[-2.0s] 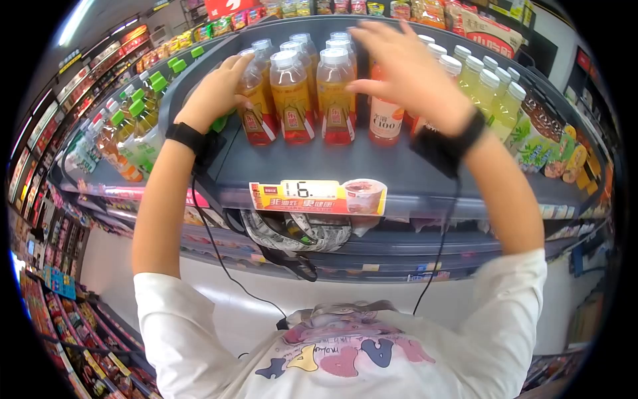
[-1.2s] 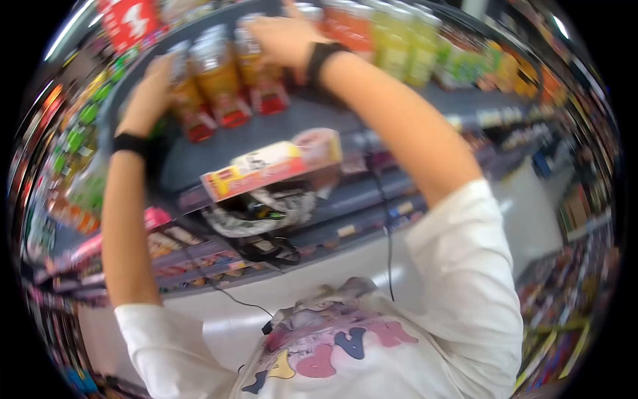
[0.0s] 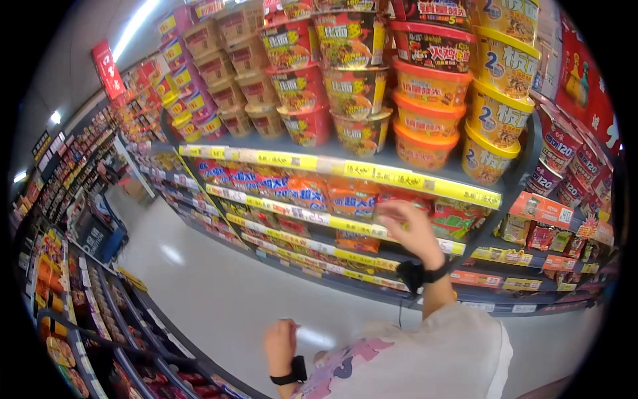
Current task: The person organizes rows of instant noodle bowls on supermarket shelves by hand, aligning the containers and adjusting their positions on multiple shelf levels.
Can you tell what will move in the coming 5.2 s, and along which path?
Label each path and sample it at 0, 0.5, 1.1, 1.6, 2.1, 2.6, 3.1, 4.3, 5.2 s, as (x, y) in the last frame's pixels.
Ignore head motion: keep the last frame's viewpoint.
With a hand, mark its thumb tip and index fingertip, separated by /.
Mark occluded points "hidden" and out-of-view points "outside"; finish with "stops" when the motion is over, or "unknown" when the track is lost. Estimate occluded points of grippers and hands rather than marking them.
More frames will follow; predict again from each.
stack of black and red noodle bowls with yellow lettering: (356, 92) (356, 92) (356, 92) (356, 89) (354, 83) (354, 82) (352, 81) (316, 73) (316, 73)
left hand: (296, 328)/(292, 326) (257, 276)/(256, 275) (341, 121)/(327, 96) (340, 122)/(330, 99) (345, 106)/(321, 80) (350, 108)/(323, 78) (351, 111)/(325, 82) (131, 212)/(134, 198) (90, 232)/(89, 226)
right hand: (383, 221)/(382, 207) (360, 172)/(379, 147) (353, 124)/(369, 95) (348, 126)/(369, 94) (349, 100)/(386, 79) (353, 97)/(391, 81) (356, 98)/(393, 85) (326, 148)/(335, 130) (227, 159)/(230, 146)

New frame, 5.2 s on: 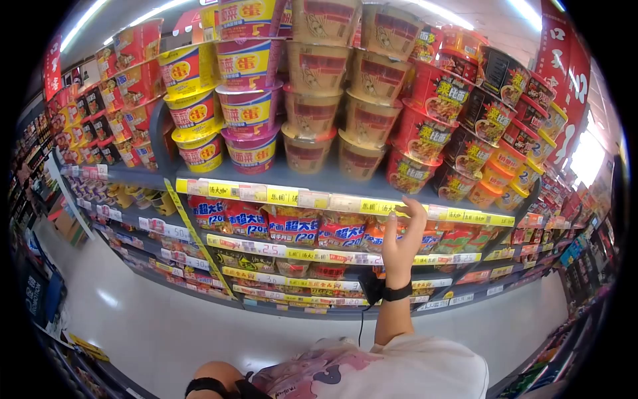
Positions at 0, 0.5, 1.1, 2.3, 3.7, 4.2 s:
yellow noodle bowl with pink label: hidden hidden hidden (89, 76) (195, 27) (202, 25)
right hand: (393, 217)/(404, 200) (390, 220)/(401, 202) (371, 229)/(379, 213) (256, 176)/(258, 160) (218, 18)/(232, 4) (212, 15)/(224, 6)

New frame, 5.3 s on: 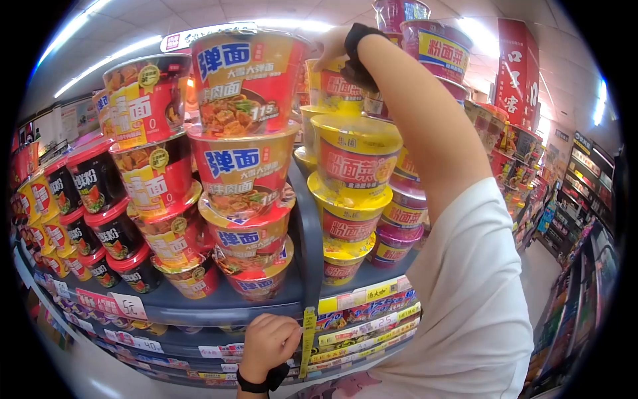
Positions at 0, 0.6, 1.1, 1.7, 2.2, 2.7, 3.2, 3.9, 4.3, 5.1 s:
left hand: (300, 330)/(295, 330) (311, 336)/(308, 337) (301, 344)/(298, 346) (269, 392)/(265, 391) outside outside (192, 141)/(178, 111) (216, 126)/(191, 106) (218, 128)/(192, 106) (95, 320)/(88, 300)
right hand: (318, 76)/(319, 53) (331, 68)/(333, 60) (334, 69)/(328, 59) outside (216, 134)/(319, 56) (216, 163)/(313, 101) (246, 102)/(313, 73) (252, 114)/(302, 72) (262, 105)/(291, 66) (234, 339)/(236, 313)

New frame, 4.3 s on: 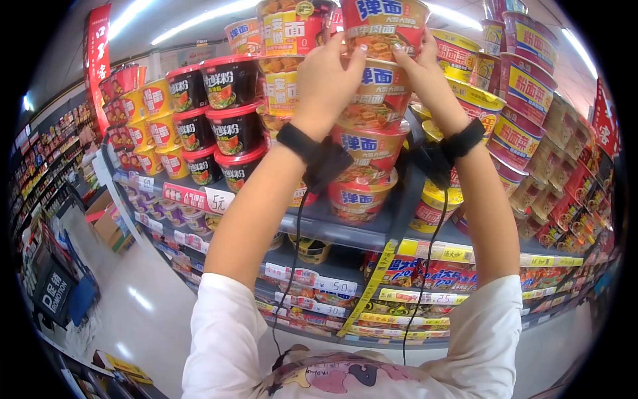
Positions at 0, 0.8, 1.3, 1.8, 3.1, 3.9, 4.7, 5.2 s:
left hand: (366, 52)/(342, 36) (193, 180)/(198, 160) (151, 231)/(154, 227) (169, 201)/(173, 187) (219, 153)/(213, 136) (169, 163)/(171, 160) (162, 148)/(154, 136) (161, 146)/(155, 136)
right hand: (396, 49)/(417, 28) (329, 224)/(342, 198) (254, 214)/(259, 197) (236, 194)/(243, 176) (230, 154)/(251, 136) (207, 176)/(220, 150) (152, 156)/(167, 136) (158, 151)/(168, 133)

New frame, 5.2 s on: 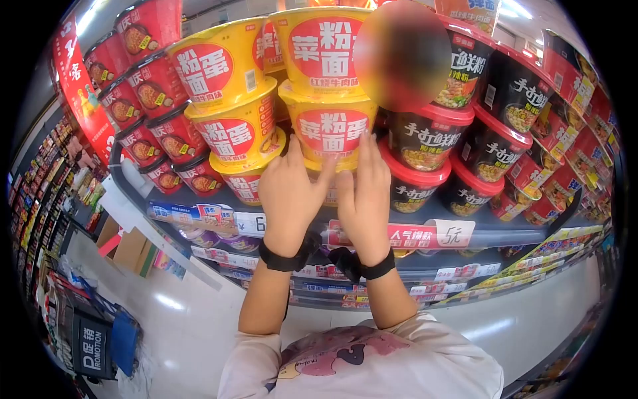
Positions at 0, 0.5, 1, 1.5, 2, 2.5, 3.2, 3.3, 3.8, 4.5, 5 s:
left hand: (333, 159)/(295, 135) (298, 206)/(275, 171) (236, 188)/(209, 156) (251, 193)/(210, 157) (220, 178)/(200, 153) (227, 152)/(206, 127) unknown
right hand: (341, 172)/(368, 133) (338, 201)/(358, 162) (254, 207)/(268, 167) (253, 202)/(274, 163) (261, 198)/(271, 159) (246, 173)/(256, 134) (248, 170)/(258, 134) (247, 169)/(258, 133) (294, 250)/(295, 226) (305, 263)/(300, 236) (306, 264)/(302, 236)

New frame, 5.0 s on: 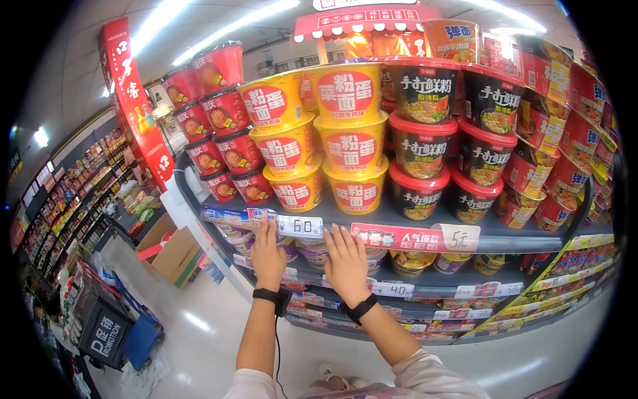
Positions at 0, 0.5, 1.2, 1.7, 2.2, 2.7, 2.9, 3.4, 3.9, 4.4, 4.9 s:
left hand: (277, 247)/(272, 222) (280, 243)/(273, 222) (266, 243)/(268, 222) (265, 245)/(266, 224) (204, 204)/(203, 190) (217, 149)/(208, 128) (221, 146)/(208, 129) (216, 159)/(209, 147) (241, 171)/(220, 149) stops
right hand: (330, 258)/(328, 232) (329, 255)/(327, 231) (306, 229)/(319, 211) (314, 225)/(324, 215) (316, 224)/(323, 210) (315, 227)/(324, 212) (298, 227)/(307, 208) (225, 179)/(242, 153) (225, 172)/(243, 152) (233, 170)/(250, 152) (221, 180)/(242, 155)

